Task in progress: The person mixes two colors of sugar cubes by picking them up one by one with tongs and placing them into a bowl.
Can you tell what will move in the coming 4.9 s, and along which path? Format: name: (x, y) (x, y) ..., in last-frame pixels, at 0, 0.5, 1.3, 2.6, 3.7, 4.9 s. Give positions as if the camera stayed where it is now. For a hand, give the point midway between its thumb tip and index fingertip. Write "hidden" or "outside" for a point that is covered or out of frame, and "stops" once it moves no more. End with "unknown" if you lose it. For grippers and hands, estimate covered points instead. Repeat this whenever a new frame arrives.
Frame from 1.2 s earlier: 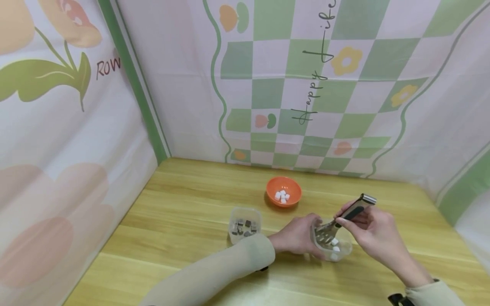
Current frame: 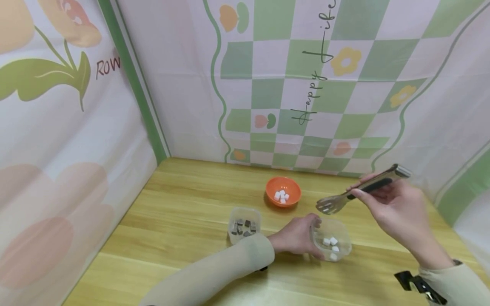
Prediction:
metal tongs with black grips: (360, 190) (327, 172) (307, 173) (358, 194) (360, 218) (351, 218)
white sugar cube: (326, 205) (303, 190) (290, 193) hidden hidden hidden
right hand: (365, 189) (333, 170) (314, 170) (362, 194) (367, 217) (357, 216)

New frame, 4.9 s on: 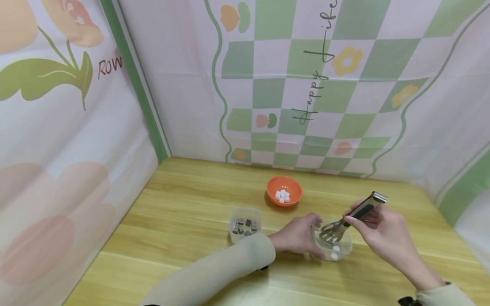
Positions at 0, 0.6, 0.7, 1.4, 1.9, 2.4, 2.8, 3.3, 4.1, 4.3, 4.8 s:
metal tongs with black grips: (352, 218) (347, 219) (347, 220) (360, 204) (349, 183) (322, 172) (310, 171) (308, 172) (344, 186) (356, 194) (362, 209)
white sugar cube: hidden hidden hidden (328, 222) (317, 201) (299, 190) (292, 188) (291, 197) stops
right hand: (358, 216) (353, 218) (354, 218) (365, 204) (354, 182) (329, 170) (318, 168) (318, 168) (350, 184) (360, 192) (367, 209)

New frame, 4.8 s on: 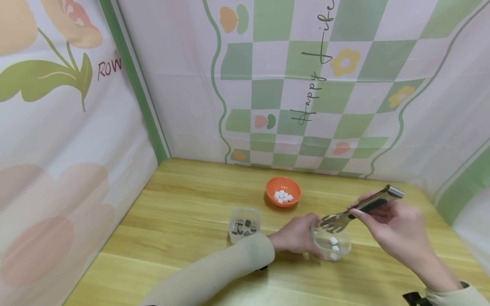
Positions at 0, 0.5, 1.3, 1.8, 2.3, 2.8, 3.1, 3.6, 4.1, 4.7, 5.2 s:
metal tongs with black grips: (360, 209) (357, 214) (352, 213) (349, 214) (348, 214) (352, 208) (354, 199) (343, 175) (318, 169) (301, 167) (312, 165)
white sugar cube: (333, 241) (333, 241) (333, 241) (333, 239) (331, 237) (329, 229) (328, 221) (313, 195) (296, 189) (287, 188) (286, 192)
right hand: (365, 209) (363, 212) (360, 211) (356, 212) (355, 212) (360, 207) (361, 198) (348, 174) (324, 166) (309, 165) (319, 162)

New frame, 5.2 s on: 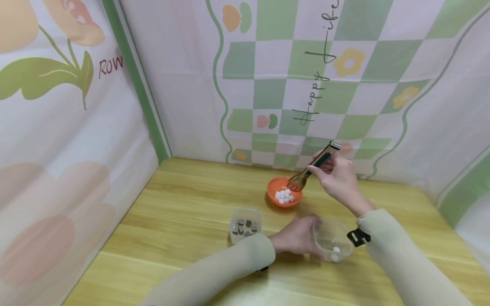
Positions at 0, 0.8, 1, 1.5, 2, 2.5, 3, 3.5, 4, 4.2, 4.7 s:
metal tongs with black grips: (314, 166) (354, 189) (360, 196) (361, 211) (356, 220) (351, 221) (348, 221) (355, 210) (352, 182) (345, 177) (326, 168)
white sugar cube: (336, 249) (336, 249) (336, 249) (336, 249) (336, 249) (335, 247) (334, 245) (332, 231) (324, 202) (320, 197) (306, 189)
right hand: (321, 163) (359, 189) (364, 196) (367, 210) (363, 218) (357, 221) (354, 221) (362, 209) (357, 183) (351, 177) (332, 167)

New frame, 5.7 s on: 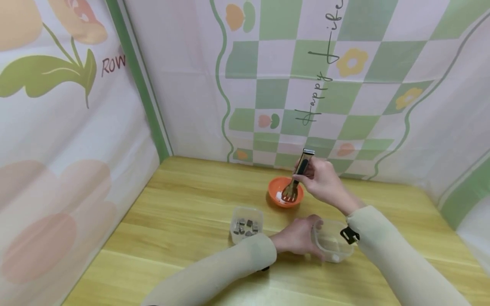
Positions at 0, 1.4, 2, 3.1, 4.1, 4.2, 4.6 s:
metal tongs with black grips: (299, 174) (357, 204) (354, 218) (348, 217) (353, 215) (356, 211) (355, 188)
white sugar cube: (336, 258) (336, 258) (336, 258) (333, 246) (333, 239) (334, 234) (327, 211)
right hand: (304, 173) (362, 204) (360, 218) (353, 216) (359, 213) (362, 210) (361, 188)

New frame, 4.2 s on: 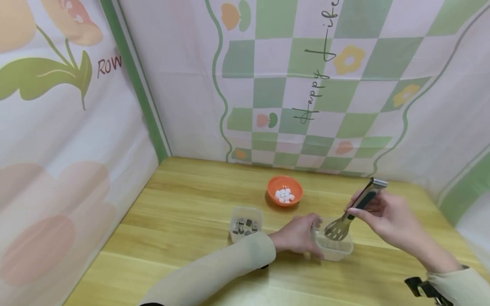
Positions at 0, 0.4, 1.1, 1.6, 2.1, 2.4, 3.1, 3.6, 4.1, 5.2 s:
metal tongs with black grips: (354, 209) (353, 187) (316, 168) (302, 167) (299, 170) (304, 171) (338, 175) (344, 195) (341, 208) (319, 213)
white sugar cube: (333, 233) (326, 210) (301, 191) (290, 189) (288, 194) hidden hidden hidden hidden hidden
left hand: (334, 240) (333, 240) (333, 240) (333, 240) (333, 240) (333, 238) (333, 239) (316, 239) (276, 230) (244, 219)
right hand: (361, 208) (359, 186) (321, 167) (309, 165) (305, 167) (310, 167) (344, 172) (348, 194) (343, 204) (325, 211)

